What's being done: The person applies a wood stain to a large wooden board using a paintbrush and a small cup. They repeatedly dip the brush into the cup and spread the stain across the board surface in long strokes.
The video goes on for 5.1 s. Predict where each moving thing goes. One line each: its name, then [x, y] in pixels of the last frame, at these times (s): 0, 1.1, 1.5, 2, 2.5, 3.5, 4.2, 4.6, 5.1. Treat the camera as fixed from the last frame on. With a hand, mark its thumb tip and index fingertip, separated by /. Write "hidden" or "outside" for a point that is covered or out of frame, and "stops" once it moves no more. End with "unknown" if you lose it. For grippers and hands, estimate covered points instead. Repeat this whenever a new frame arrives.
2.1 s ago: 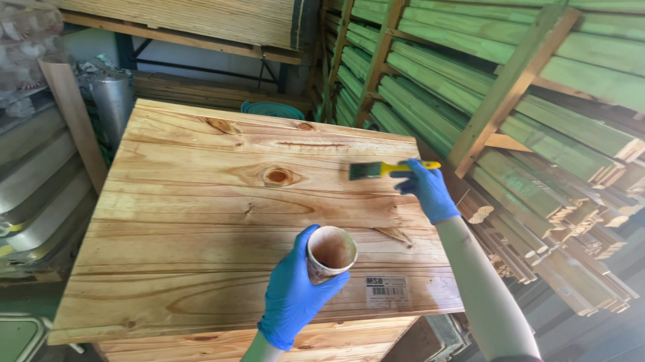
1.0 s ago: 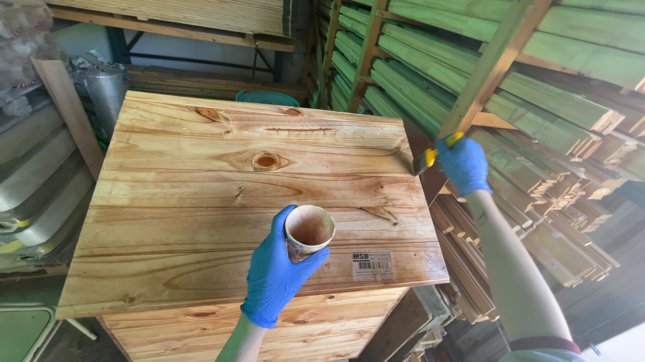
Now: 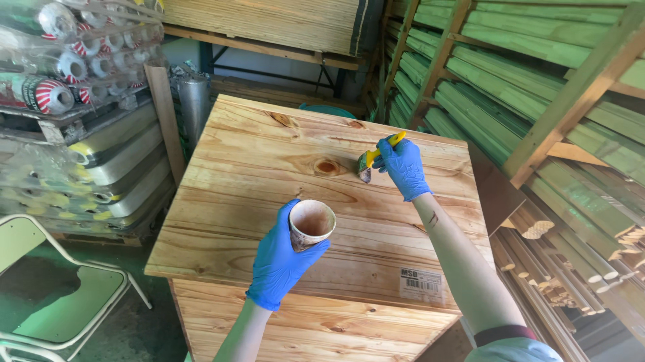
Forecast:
yellow-handled paintbrush: [373, 155] [329, 238] [317, 303] [281, 352] outside [298, 146] [288, 100] [269, 109] [278, 104]
small paper cup of stain: [311, 224] [221, 249] [227, 300] [245, 351] outside [224, 167] [226, 153] [232, 155] [229, 160]
left hand: [328, 242]/[300, 203] [227, 271]/[221, 221] [232, 325]/[232, 269] outside/[240, 317] outside/[255, 349] [230, 184]/[225, 157] [233, 168]/[226, 140] [242, 171]/[231, 140] [238, 175]/[228, 147]
right hand: [381, 139]/[375, 149] [361, 235]/[354, 238] [351, 292]/[353, 294] [295, 339]/[296, 344] [282, 359]/outside [324, 135]/[316, 138] [308, 88]/[300, 95] [285, 93]/[279, 101] [293, 89]/[283, 101]

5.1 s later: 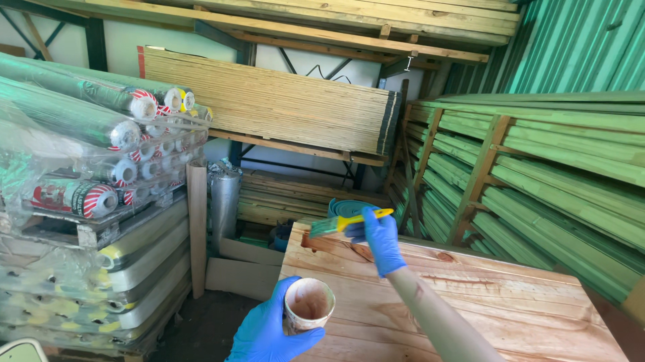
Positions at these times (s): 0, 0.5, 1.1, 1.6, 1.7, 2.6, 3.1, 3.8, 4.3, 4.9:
yellow-handled paintbrush: [346, 222] [376, 232] [328, 217] [389, 226] [391, 226] [412, 251] [371, 235] [403, 254] [411, 240] [327, 242]
small paper cup of stain: [308, 305] [308, 310] [296, 317] [298, 313] [298, 314] [314, 310] [310, 311] [315, 315] [306, 317] [307, 331]
left hand: [322, 330]/[304, 284] [318, 336]/[306, 288] [307, 345]/[296, 291] [307, 342]/[297, 291] [307, 342]/[296, 290] [324, 337]/[316, 291] [320, 341]/[308, 287] [326, 344]/[316, 294] [316, 348]/[306, 293] outside/[307, 308]
right hand: [364, 208]/[351, 219] [391, 216]/[386, 227] [345, 203]/[333, 213] [404, 211]/[394, 224] [406, 211]/[396, 220] [429, 236]/[422, 248] [385, 221]/[379, 227] [413, 242]/[409, 246] [423, 227]/[417, 231] [340, 228]/[332, 234]

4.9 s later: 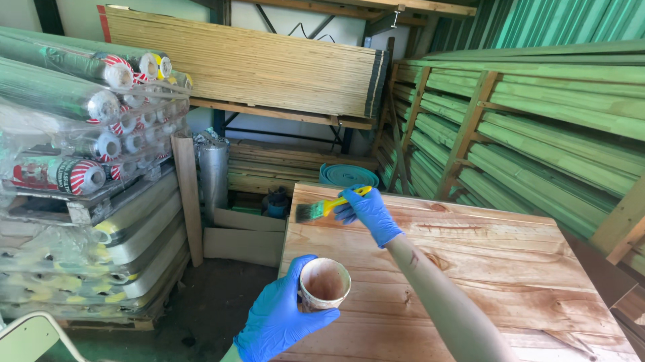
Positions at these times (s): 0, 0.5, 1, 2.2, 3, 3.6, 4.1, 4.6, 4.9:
yellow-handled paintbrush: [331, 205] [435, 211] [409, 203] [492, 214] [476, 224] [561, 229] outside outside outside
small paper cup of stain: [324, 285] [330, 282] [398, 278] [438, 299] [437, 286] [474, 305] outside outside outside
left hand: [336, 311]/[321, 265] [342, 308]/[330, 265] [419, 308]/[388, 258] [467, 328]/[427, 277] [454, 312]/[429, 268] [494, 334]/[470, 288] outside/[546, 346] outside outside
right hand: [342, 191]/[335, 197] [446, 199]/[439, 204] [422, 192]/[417, 191] [503, 202]/[497, 206] [485, 211]/[480, 219] [584, 220]/[571, 222] outside outside outside

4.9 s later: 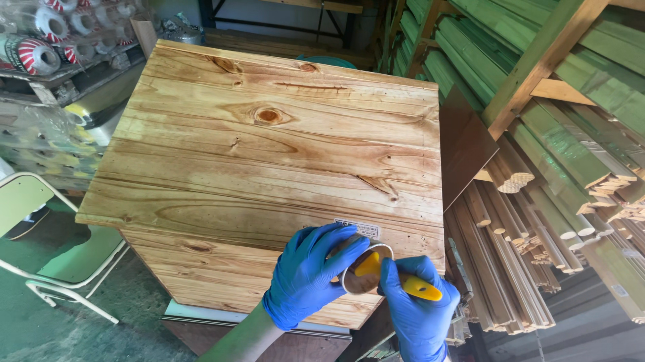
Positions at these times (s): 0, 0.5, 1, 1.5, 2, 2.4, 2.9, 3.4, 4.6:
yellow-handled paintbrush: [388, 276] [390, 257] [404, 155] [411, 77] [393, 84] [444, 83] [349, 73] [438, 80] [453, 82]
small paper cup of stain: [366, 267] [351, 240] [321, 150] [331, 122] [330, 127] [317, 126] [327, 143] [331, 140] [331, 136]
left hand: [362, 261]/[364, 240] [346, 259]/[345, 210] [327, 173]/[322, 132] [344, 140]/[336, 105] [338, 148]/[333, 111] [318, 146]/[321, 115] [327, 165]/[330, 130] [332, 162]/[334, 128] [339, 153]/[337, 124]
right hand: [388, 259]/[393, 273] [410, 254]/[415, 262] [444, 148]/[434, 155] [436, 67]/[434, 76] [411, 68]/[411, 78] [465, 62]/[458, 74] [367, 52]/[359, 65] [459, 63]/[450, 72] [470, 64]/[464, 76]

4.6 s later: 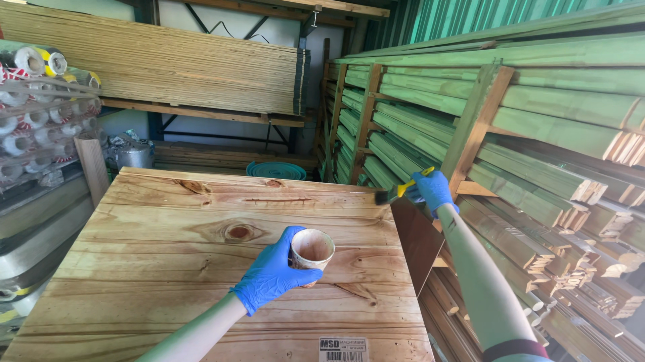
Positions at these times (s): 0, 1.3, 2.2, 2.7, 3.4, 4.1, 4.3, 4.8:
yellow-handled paintbrush: [402, 189] [407, 178] [412, 196] [417, 195] [366, 302] outside outside outside
small paper cup of stain: [310, 253] [313, 258] [315, 255] [314, 268] outside outside outside outside
left hand: [322, 272]/[314, 240] [322, 279]/[314, 243] [327, 280]/[316, 238] [331, 292]/[315, 250] outside/[277, 329] outside outside outside
right hand: [413, 175]/[410, 184] [423, 165]/[416, 174] [426, 182]/[422, 189] [438, 185]/[430, 189] [408, 279]/[390, 284] outside outside outside

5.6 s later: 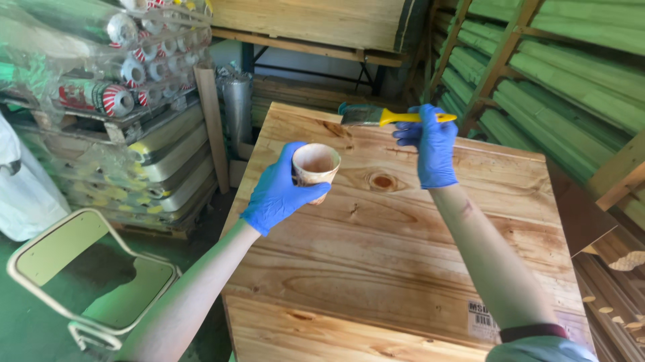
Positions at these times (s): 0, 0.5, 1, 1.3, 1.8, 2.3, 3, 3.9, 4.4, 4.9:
yellow-handled paintbrush: [391, 118] [361, 118] [399, 119] [346, 106] [422, 123] [343, 106] [426, 121] [403, 121] [496, 134] [428, 111]
small paper cup of stain: [315, 169] [312, 169] [284, 131] [277, 127] [280, 128] [280, 130] [315, 127] [316, 134] [325, 139] [347, 140]
left hand: [330, 190]/[310, 150] [325, 190]/[310, 151] [295, 148]/[283, 117] [287, 142]/[277, 111] [289, 142]/[280, 112] [294, 144]/[280, 114] [327, 143]/[314, 110] [329, 151]/[318, 117] [337, 155]/[327, 123] [359, 154]/[344, 120]
right hand: [422, 103]/[414, 110] [381, 103]/[378, 110] [418, 101]/[417, 109] [363, 93]/[361, 100] [441, 106]/[438, 114] [360, 92]/[356, 98] [444, 104]/[439, 115] [421, 103]/[416, 111] [518, 119]/[512, 131] [444, 95]/[443, 102]

